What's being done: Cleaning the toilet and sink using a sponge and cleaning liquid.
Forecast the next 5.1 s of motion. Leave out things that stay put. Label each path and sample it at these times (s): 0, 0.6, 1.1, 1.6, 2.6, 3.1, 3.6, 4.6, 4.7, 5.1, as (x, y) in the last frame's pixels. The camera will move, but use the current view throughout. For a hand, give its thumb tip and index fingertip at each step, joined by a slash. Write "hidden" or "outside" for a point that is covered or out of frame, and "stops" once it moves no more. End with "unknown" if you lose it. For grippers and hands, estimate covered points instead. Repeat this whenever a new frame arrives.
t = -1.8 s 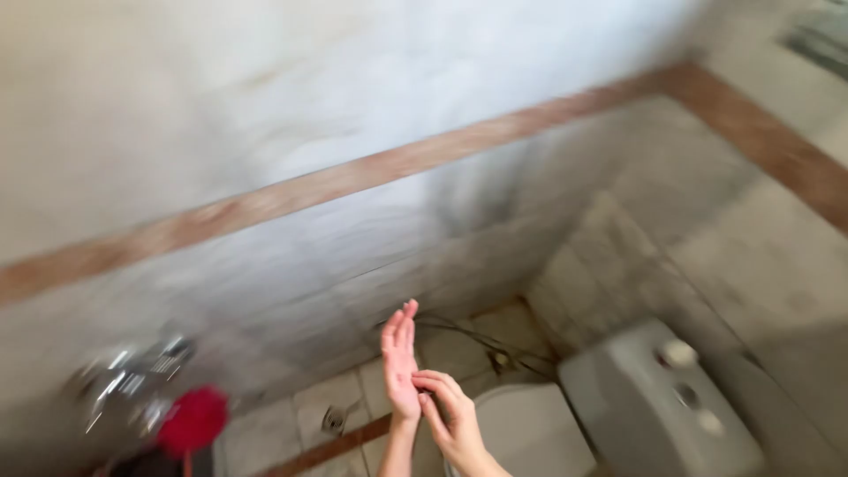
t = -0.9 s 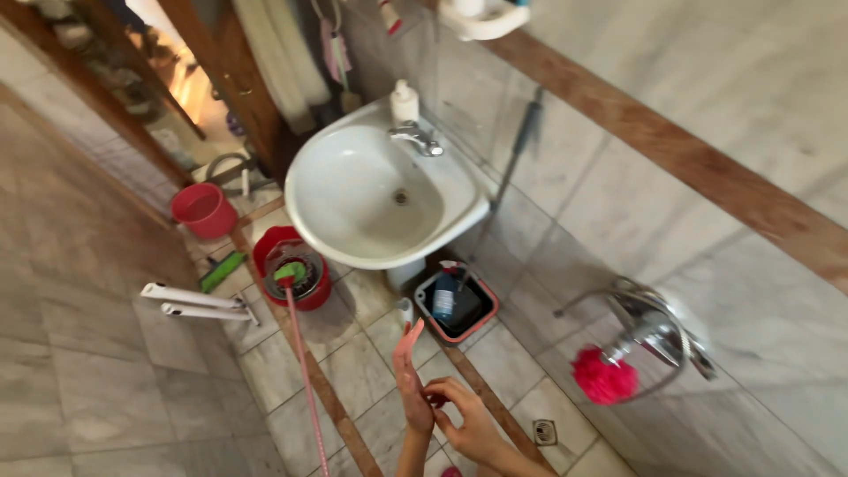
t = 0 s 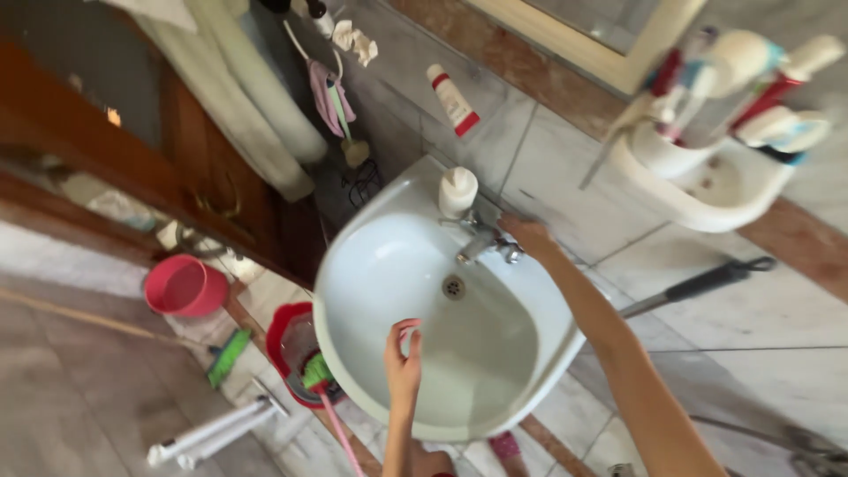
small white scrap: hidden hidden (550, 298) (506, 297) (481, 322) (508, 364) outside outside outside outside
small clear plastic cap: hidden hidden hidden (426, 232) (419, 90) (419, 90) hidden hidden hidden hidden
left hand: (415, 332)/(414, 323) (448, 235)/(447, 220) (459, 238)/(457, 231) (434, 226)/(434, 221) (387, 120)/(387, 105) (455, 244)/(457, 238) outside outside outside outside
right hand: (515, 238)/(496, 219) (546, 272)/(538, 265) (548, 301)/(554, 290) (509, 302)/(510, 293) (484, 323)/(490, 323) (501, 358)/(511, 359) outside outside outside outside

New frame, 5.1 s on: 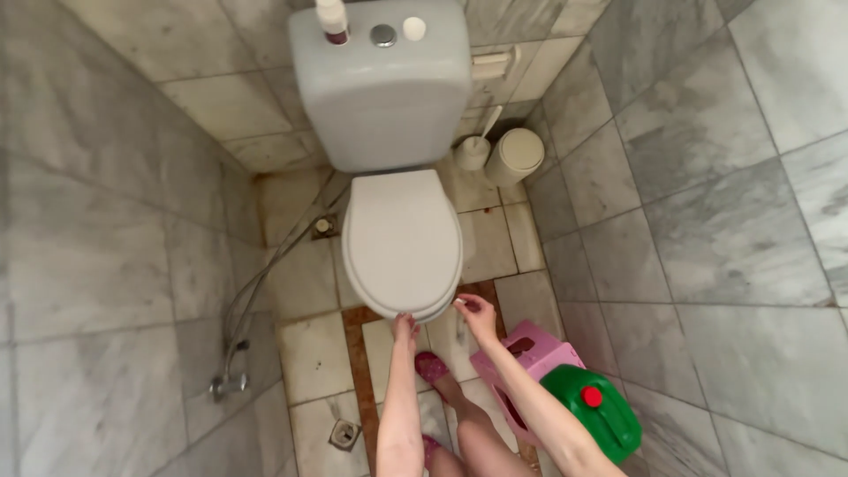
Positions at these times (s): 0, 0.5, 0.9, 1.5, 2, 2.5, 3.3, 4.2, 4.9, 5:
white toilet lid: (403, 242) (398, 245) (394, 203) (390, 238) (394, 240) (406, 239) stops
small white scrap: (460, 302) (462, 305) (425, 274) hidden hidden hidden hidden hidden hidden hidden
left hand: (410, 308)/(406, 302) (398, 305)/(400, 309) (391, 239)/(389, 242) (389, 299)/(389, 304) (396, 298)/(399, 311) (417, 328)/(402, 322) outside/(421, 474) outside outside outside
right hand: (455, 301)/(458, 294) (457, 305)/(460, 300) (424, 270)/(431, 265) (459, 315)/(458, 306) (454, 337)/(452, 329) (460, 344)/(458, 332) (479, 473)/(486, 438) outside outside outside

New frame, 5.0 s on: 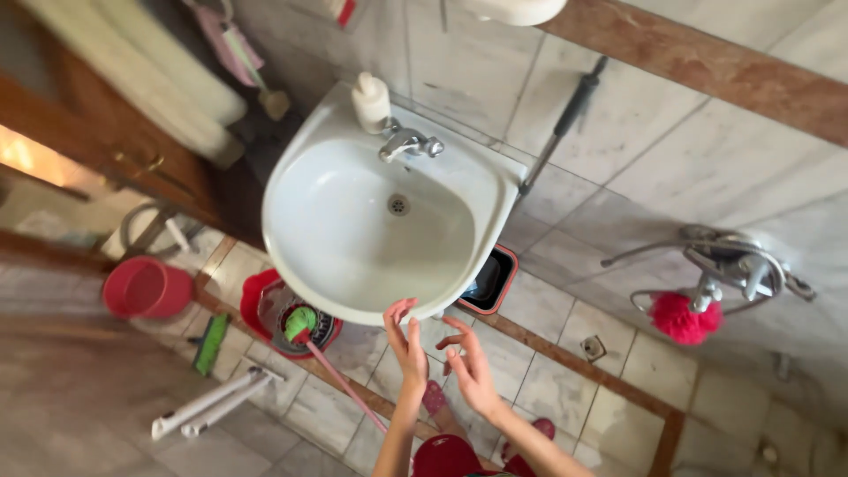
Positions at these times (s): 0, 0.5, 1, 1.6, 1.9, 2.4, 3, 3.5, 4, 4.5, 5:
green cleaning liquid jug: outside outside outside outside outside outside (646, 426) (521, 310) (556, 210) (552, 219) (556, 223)
red jug cap: outside outside outside outside outside outside (653, 385) (427, 263) (421, 238) (369, 235) (373, 243)
left hand: (412, 320)/(403, 304) (618, 354)/(624, 345) outside outside outside outside (650, 405)/(673, 380) (426, 248)/(435, 261) (411, 223)/(422, 250) (368, 221)/(371, 248) (373, 227)/(377, 255)
right hand: (451, 351)/(449, 322) (618, 405)/(636, 395) outside outside outside outside (637, 418)/(641, 418) (524, 284)/(529, 273) (520, 177)/(524, 173) (521, 172)/(521, 170) (531, 175)/(531, 178)

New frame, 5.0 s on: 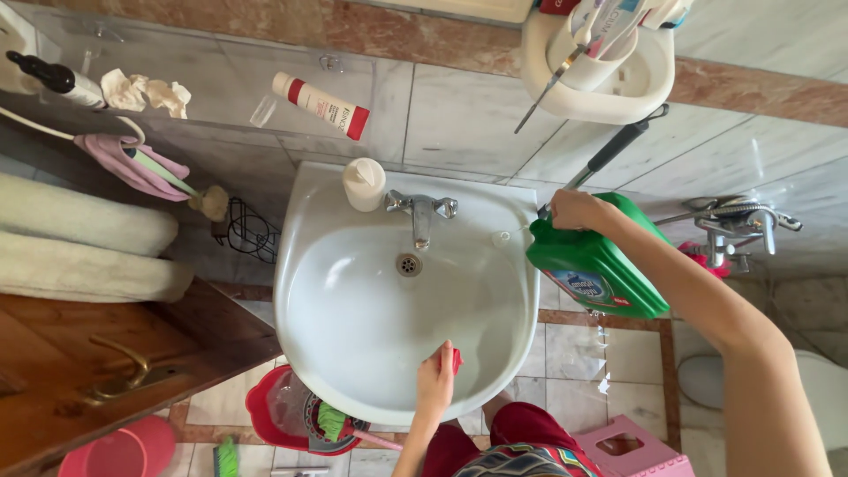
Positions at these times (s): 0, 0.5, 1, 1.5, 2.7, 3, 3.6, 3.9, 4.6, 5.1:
green cleaning liquid jug: (598, 258) (617, 272) outside outside outside outside outside outside outside outside
red jug cap: (454, 360) (477, 353) (681, 360) outside outside outside outside outside outside outside
left hand: (445, 342)/(455, 364) (464, 341)/(467, 347) (629, 344)/(631, 342) outside outside outside outside outside outside outside
right hand: (563, 223)/(559, 224) (598, 246)/(603, 234) (790, 401)/(800, 398) outside outside outside outside outside outside outside

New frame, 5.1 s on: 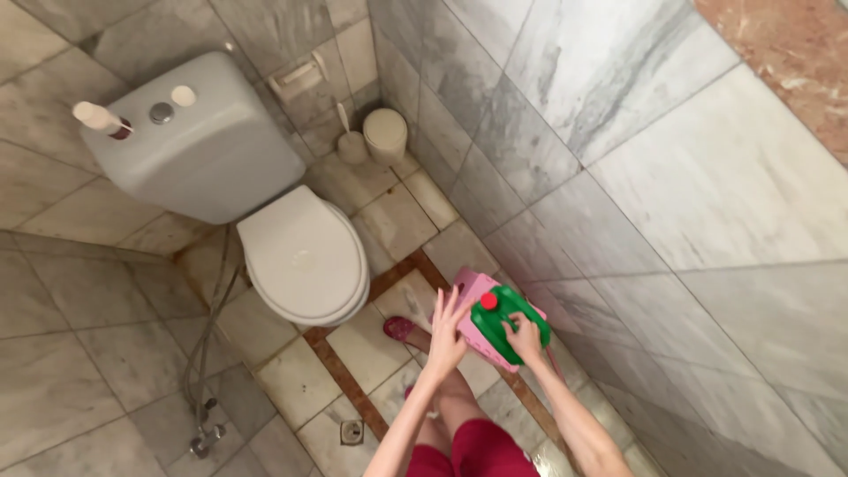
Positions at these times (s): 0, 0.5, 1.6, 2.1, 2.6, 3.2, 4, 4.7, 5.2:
green cleaning liquid jug: (510, 325) (506, 327) (493, 316) stops
small white and maroon bottle: (103, 121) (103, 121) (103, 121) (103, 121) (99, 124) (135, 149) (264, 366) (298, 332) outside
small white bottle cap: (183, 95) (183, 95) (183, 95) (183, 95) (168, 86) (125, 120) (263, 349) (310, 311) outside
left hand: (455, 335)/(474, 296) (460, 333)/(477, 307) (288, 283)/(287, 259) (172, 165)/(154, 156) (124, 116)/(72, 123) (154, 149)/(114, 138) (288, 379)/(273, 354) (318, 341)/(297, 310) outside
right hand: (503, 321)/(510, 315) (506, 330)/(511, 322) (283, 94)/(283, 79) (184, 65)/(179, 57) (168, 97)/(153, 77) (136, 133)/(103, 108) (284, 372)/(248, 355) (298, 334)/(313, 300) outside

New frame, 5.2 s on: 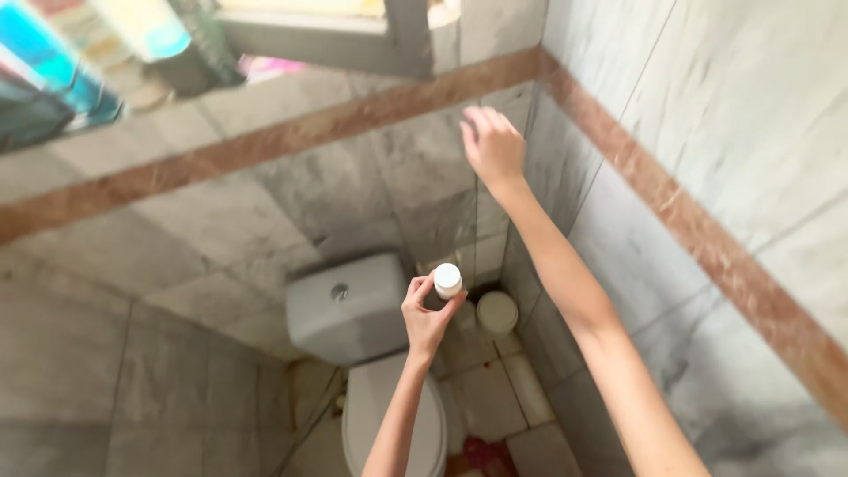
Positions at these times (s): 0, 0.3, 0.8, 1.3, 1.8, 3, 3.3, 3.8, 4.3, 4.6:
small white and maroon bottle: (447, 284) (463, 201) (475, 127) (476, 76) outside hidden hidden hidden hidden hidden
small white bottle cap: (448, 276) (462, 196) (474, 121) (479, 68) hidden hidden hidden hidden hidden hidden
yellow and green sponge: hidden (416, 8) (490, 59) (541, 118) (523, 194) (468, 396) (354, 431) outside outside hidden
left hand: (463, 297)/(443, 273) (478, 209)/(458, 192) (493, 131)/(464, 109) (487, 84)/(460, 60) outside/(400, 3) (414, 451)/(413, 433) outside/(297, 470) outside outside unknown
right hand: (465, 124)/(466, 115) (417, 25)/(409, 17) (517, 77)/(510, 61) (559, 136)/(561, 124) (546, 209)/(545, 196) (485, 417)/(485, 412) (377, 438)/(375, 437) outside outside outside

